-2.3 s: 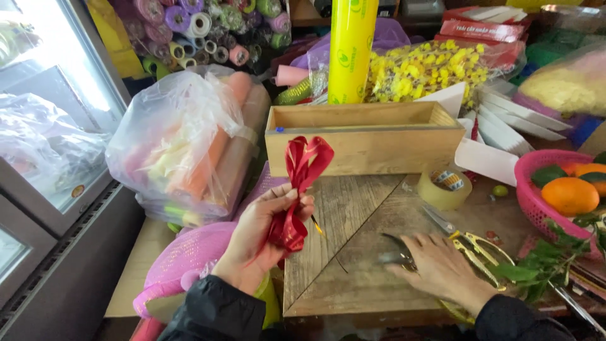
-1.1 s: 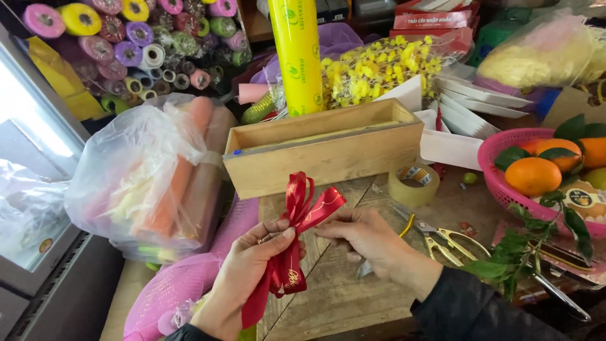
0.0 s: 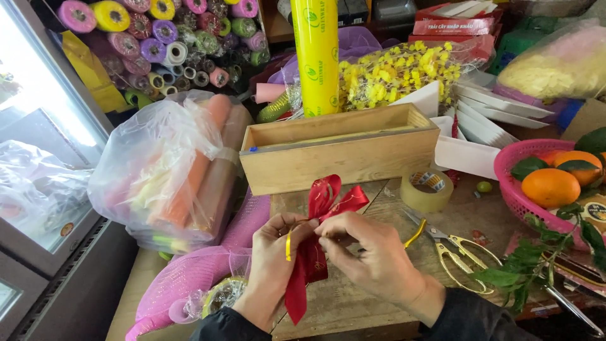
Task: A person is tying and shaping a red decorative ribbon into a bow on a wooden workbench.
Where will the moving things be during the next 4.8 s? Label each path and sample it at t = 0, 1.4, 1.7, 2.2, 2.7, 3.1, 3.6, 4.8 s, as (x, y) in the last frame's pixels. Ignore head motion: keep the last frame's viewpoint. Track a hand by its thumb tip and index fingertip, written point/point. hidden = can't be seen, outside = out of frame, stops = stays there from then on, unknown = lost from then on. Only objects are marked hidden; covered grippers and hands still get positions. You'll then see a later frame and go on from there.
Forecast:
red ribbon bow: (313, 225) (329, 221) (328, 218) (332, 220) (339, 227) (350, 242) (364, 204) (353, 228)
gold twist tie: (289, 244) (330, 213) (329, 210) (339, 213) (339, 220) (365, 201) hidden (372, 239)
left hand: (314, 223)/(308, 222) (321, 220)/(326, 209) (322, 216)/(325, 204) (325, 219)/(330, 207) (336, 220)/(336, 212) (352, 226)/(354, 215) (344, 238)/(362, 224) (354, 235)/(359, 230)
right hand: (322, 242)/(321, 237) (349, 218)/(341, 215) (351, 222)/(342, 220) (348, 231)/(340, 226) (349, 231)/(339, 233) (360, 211)/(357, 213) (365, 231)/(362, 228) (371, 225)/(370, 226)

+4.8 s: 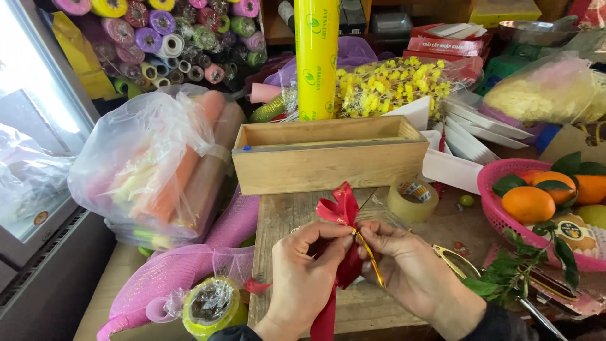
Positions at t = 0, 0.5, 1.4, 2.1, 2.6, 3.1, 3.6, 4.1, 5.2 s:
red ribbon bow: (347, 232) (347, 229) (351, 231) (341, 244) (338, 231) (318, 226) (328, 229) (334, 223) (344, 242)
gold twist tie: (365, 244) (377, 235) (358, 231) (347, 245) (342, 233) (324, 225) (329, 224) (334, 223) (344, 244)
left hand: (348, 239)/(353, 234) (348, 237)/(354, 236) (348, 236)/(352, 232) (340, 250)/(341, 244) (330, 242)/(330, 235) (312, 225)/(311, 225) (313, 222)/(317, 219) (331, 239)/(327, 228) (337, 234)/(326, 238)
right hand: (364, 231)/(362, 231) (361, 234)/(362, 238) (385, 216)/(360, 237) (374, 222)/(380, 201) (355, 233)/(354, 235) (367, 227)/(369, 236) (326, 245)/(321, 223) (387, 217)/(375, 205) (353, 236)/(352, 221)

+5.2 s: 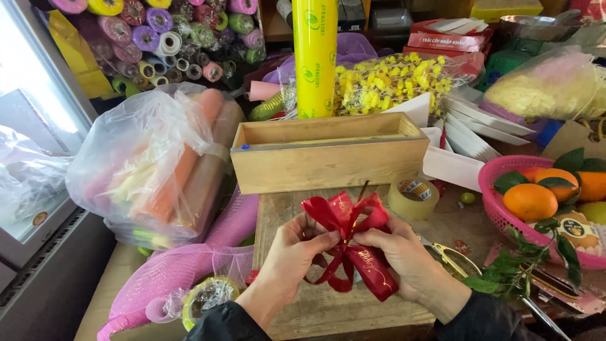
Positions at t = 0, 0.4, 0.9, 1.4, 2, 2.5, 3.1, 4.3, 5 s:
red ribbon bow: (344, 241) (339, 239) (351, 239) (352, 239) (356, 232) (349, 244) (359, 234) (538, 202) (385, 184)
gold twist tie: (344, 242) (347, 241) (351, 240) hidden hidden hidden (359, 234) (538, 197) (384, 178)
left hand: (337, 233)/(325, 236) (343, 232)/(334, 224) (353, 252)/(350, 234) (329, 215)/(329, 224) (334, 220)/(342, 209) (356, 238)/(333, 243) (328, 219)/(333, 216) (371, 314)/(381, 306) (345, 308)/(344, 281)
right hand: (353, 234)/(351, 219) (352, 225)/(353, 231) (358, 232)/(358, 235) (353, 235)/(346, 229) (359, 234)/(354, 219) (347, 244)/(351, 242) (364, 225)/(357, 222) (560, 211)/(549, 191) (386, 170)/(379, 161)

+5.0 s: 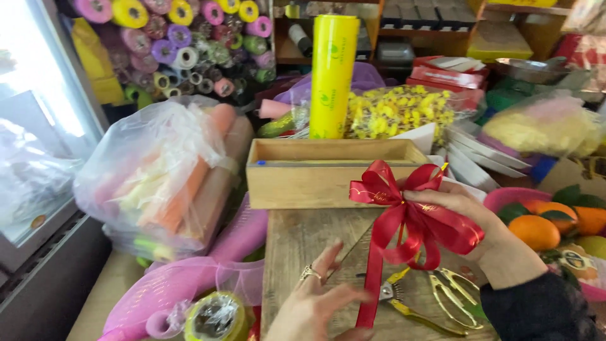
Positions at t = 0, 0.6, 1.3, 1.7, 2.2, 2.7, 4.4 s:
red ribbon bow: (405, 208) (335, 208) (301, 268) (307, 269) (316, 251) (317, 254) (303, 219)
gold twist tie: (404, 203) (357, 171) (307, 247) hidden hidden hidden hidden
gold-handled scissors: (451, 292) (451, 292) (447, 288) (477, 266) (378, 295) (368, 291) (352, 281)
left hand: (368, 331)/(368, 303) (345, 314)/(351, 310) (301, 299)/(303, 279) (306, 279)/(305, 251) (316, 268)/(304, 215) (332, 270)/(318, 209) (315, 235)/(297, 191)
right hand: (407, 195)/(399, 186) (378, 179)/(372, 184) (449, 302)/(461, 289) (483, 273)/(469, 278) (384, 313)/(365, 300) (386, 314)/(367, 296) (378, 285)/(334, 312)

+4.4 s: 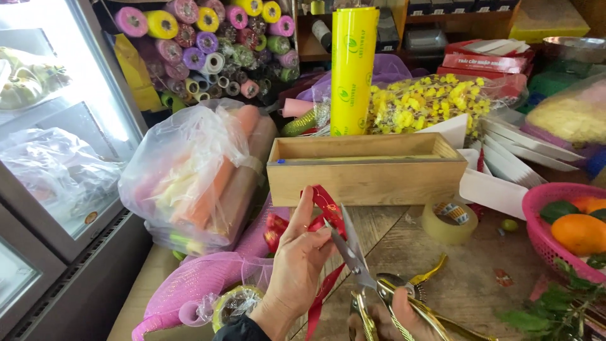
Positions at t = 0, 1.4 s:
gold-handled scissors: (369, 282) (444, 274)
left hand: (325, 235)/(309, 190) (301, 219)/(294, 194)
right hand: (399, 287)/(353, 313) (428, 262)/(422, 283)

